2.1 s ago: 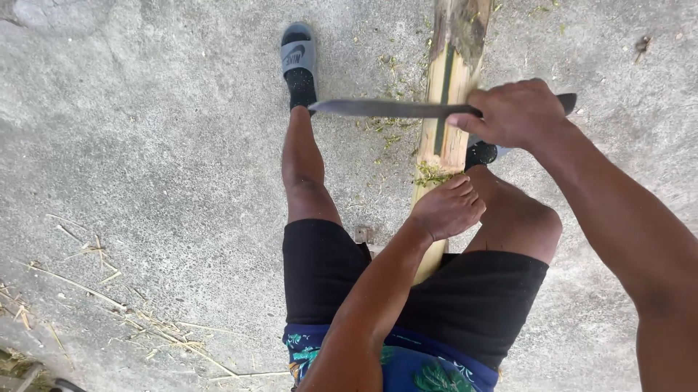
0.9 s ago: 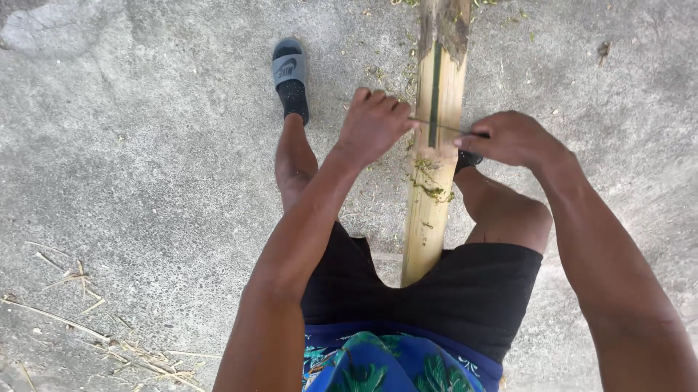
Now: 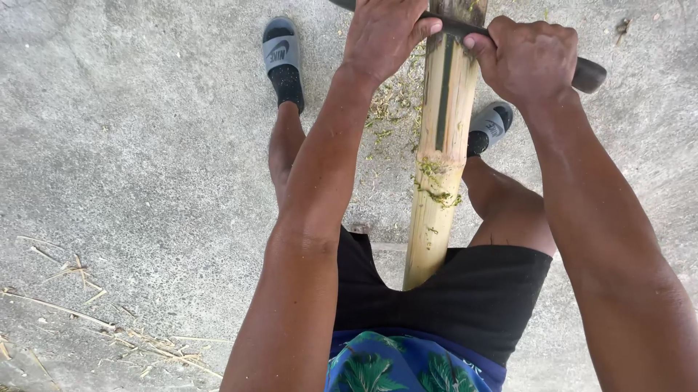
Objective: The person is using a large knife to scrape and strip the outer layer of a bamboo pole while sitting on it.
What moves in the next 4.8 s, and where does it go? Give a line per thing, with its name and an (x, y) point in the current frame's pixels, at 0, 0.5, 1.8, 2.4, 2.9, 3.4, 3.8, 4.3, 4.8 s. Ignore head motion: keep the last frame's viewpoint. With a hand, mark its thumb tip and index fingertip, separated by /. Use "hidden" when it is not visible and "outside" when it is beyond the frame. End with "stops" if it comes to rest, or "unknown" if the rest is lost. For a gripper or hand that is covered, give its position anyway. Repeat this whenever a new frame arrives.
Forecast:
large knife with dark handle: (460, 28) (463, 34) (463, 146) (460, 160) (458, 117) (453, 30) (461, 153) stops
left hand: (443, 28)/(424, 8) (440, 33)/(425, 23) (394, 142)/(385, 138) (395, 140)/(378, 147) (383, 101)/(375, 108) unknown
right hand: (475, 43)/(503, 50) (478, 56)/(505, 60) (518, 147)/(539, 154) (505, 151)/(534, 171) (510, 99)/(538, 123) (514, 65)/(542, 83) (511, 132)/(534, 154) (531, 140)/(527, 152) (522, 138)/(536, 160)

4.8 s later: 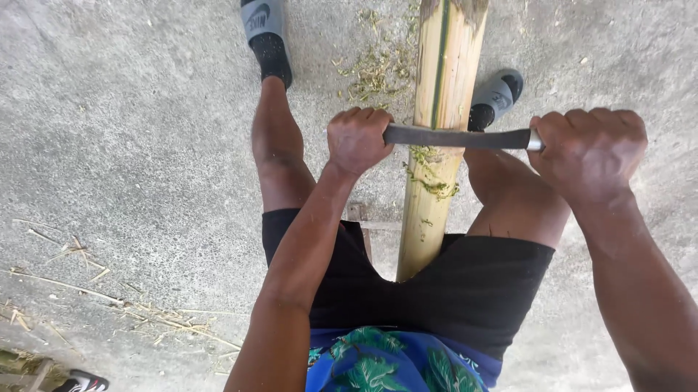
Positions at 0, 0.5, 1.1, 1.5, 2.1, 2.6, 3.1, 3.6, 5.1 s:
large knife with dark handle: (473, 139) outside (482, 51) outside (470, 146) (472, 37) (478, 99) (487, 88) (485, 50)
left hand: (387, 124)/(385, 125) outside (378, 45)/(374, 53) outside (389, 123)/(384, 132) (373, 23)/(369, 30) (391, 68)/(381, 87) (392, 51)/(386, 67) (386, 32)/(380, 47)
right hand: (546, 120)/(561, 148) outside (587, 36)/(581, 53) outside/(615, 9) (551, 131)/(554, 157) (570, 65)/(562, 71) (576, 84)/(565, 103) (590, 67)/(583, 94) (581, 24)/(585, 52)

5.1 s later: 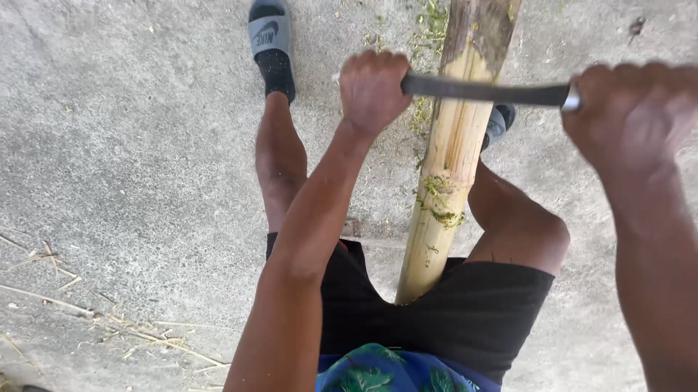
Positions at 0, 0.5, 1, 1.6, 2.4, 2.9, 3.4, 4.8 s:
large knife with dark handle: (504, 95) (520, 66) (502, 89) (490, 178) (487, 167) (489, 68) (478, 102) (478, 102)
left hand: (406, 68)/(398, 81) (408, 49)/(403, 55) (405, 61)/(394, 74) (405, 152)/(403, 157) (420, 163)/(399, 149) (470, 78)/(427, 55) (455, 113)/(412, 95) (452, 115)/(414, 92)
right hand: (599, 81)/(601, 107) (608, 66)/(611, 87) (587, 85)/(589, 104) (549, 175)/(553, 191) (510, 182)/(521, 176) (519, 80)/(539, 93) (508, 110)/(534, 134) (508, 124)/(534, 147)

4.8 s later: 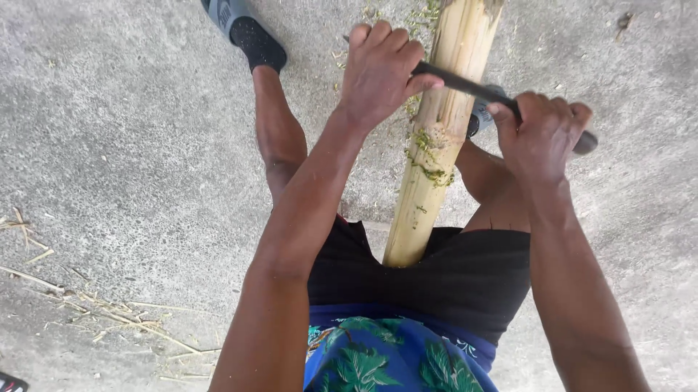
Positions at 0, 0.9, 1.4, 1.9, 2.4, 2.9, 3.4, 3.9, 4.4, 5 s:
large knife with dark handle: (469, 87) (484, 79) (484, 87) (482, 108) (504, 16) (482, 128) (488, 109) (508, 57) (488, 112) (472, 150)
left hand: (444, 94)/(410, 71) (439, 86)/(407, 68) (429, 95)/(398, 78) (421, 113)/(392, 104) (450, 31)/(417, 11) (435, 130)/(404, 120) (441, 114)/(405, 99) (462, 71)/(419, 48) (443, 111)/(406, 100) (435, 150)/(397, 139)
right hand: (496, 112)/(517, 137) (505, 100)/(537, 128) (503, 112)/(537, 137) (488, 119)/(528, 142) (531, 45)/(578, 58) (497, 131)/(535, 149) (503, 119)/(538, 142) (524, 79)/(554, 102) (495, 115)/(530, 135) (481, 154)/(513, 169)

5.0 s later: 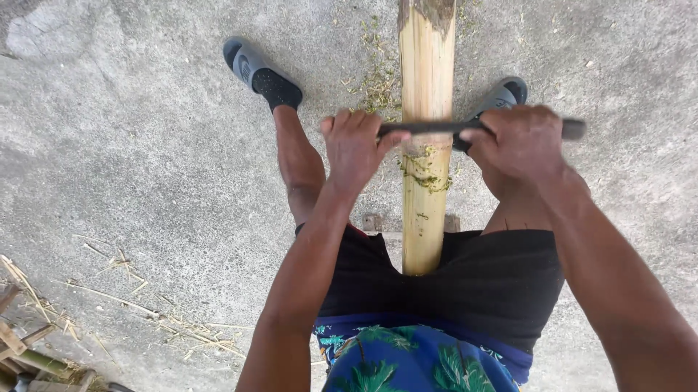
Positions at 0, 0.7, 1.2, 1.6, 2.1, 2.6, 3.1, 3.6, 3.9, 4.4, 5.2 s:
large knife with dark handle: (449, 127) (453, 107) (452, 140) (452, 211) (435, 151) (439, 168) (422, 163) (437, 173) (437, 184) (431, 131) (428, 137)
left hand: (409, 134)/(377, 131) (413, 119)/(381, 111) (410, 165)/(381, 156) (385, 208)/(380, 192) (363, 141)/(355, 144) (359, 152)/(352, 159) (346, 147)/(341, 153) (360, 151)/(353, 161) (376, 172)/(357, 151) (410, 123)/(370, 104) (401, 123)/(367, 110)
right hand: (462, 130)/(500, 139) (469, 114)/(505, 122) (465, 162)/(489, 161) (484, 224)/(500, 205) (495, 133)/(514, 153) (495, 156)/(511, 174) (490, 149)/(500, 172) (490, 165)/(510, 182) (478, 197)/(503, 187) (476, 166)/(503, 171) (470, 157)/(498, 167)

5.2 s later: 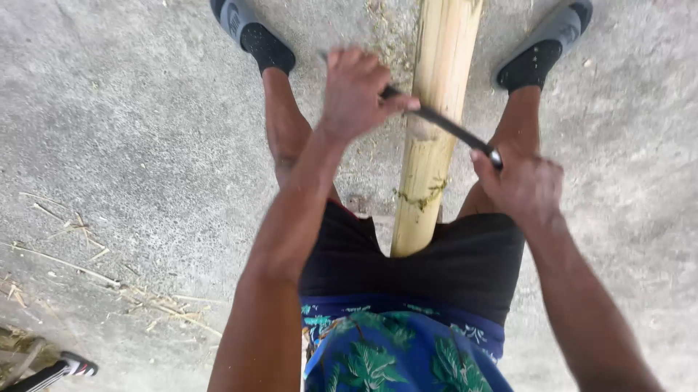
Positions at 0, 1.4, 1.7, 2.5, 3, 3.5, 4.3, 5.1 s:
large knife with dark handle: (438, 120) (442, 113) (440, 134) (445, 105) (452, 96) (452, 123) (445, 116) (441, 79)
left hand: (415, 101)/(378, 86) (414, 99)/(375, 83) (399, 113)/(366, 102) (424, 95)/(384, 79) (433, 98)/(390, 78) (435, 110)/(394, 87) (425, 104)/(383, 86) (474, 238)/(456, 231)
right hand: (478, 145)/(503, 159) (478, 143)/(508, 151) (479, 143)/(510, 151) (485, 136)/(510, 143) (484, 142)/(506, 154) (481, 150)/(501, 159) (474, 146)/(496, 149) (472, 122)/(497, 126)

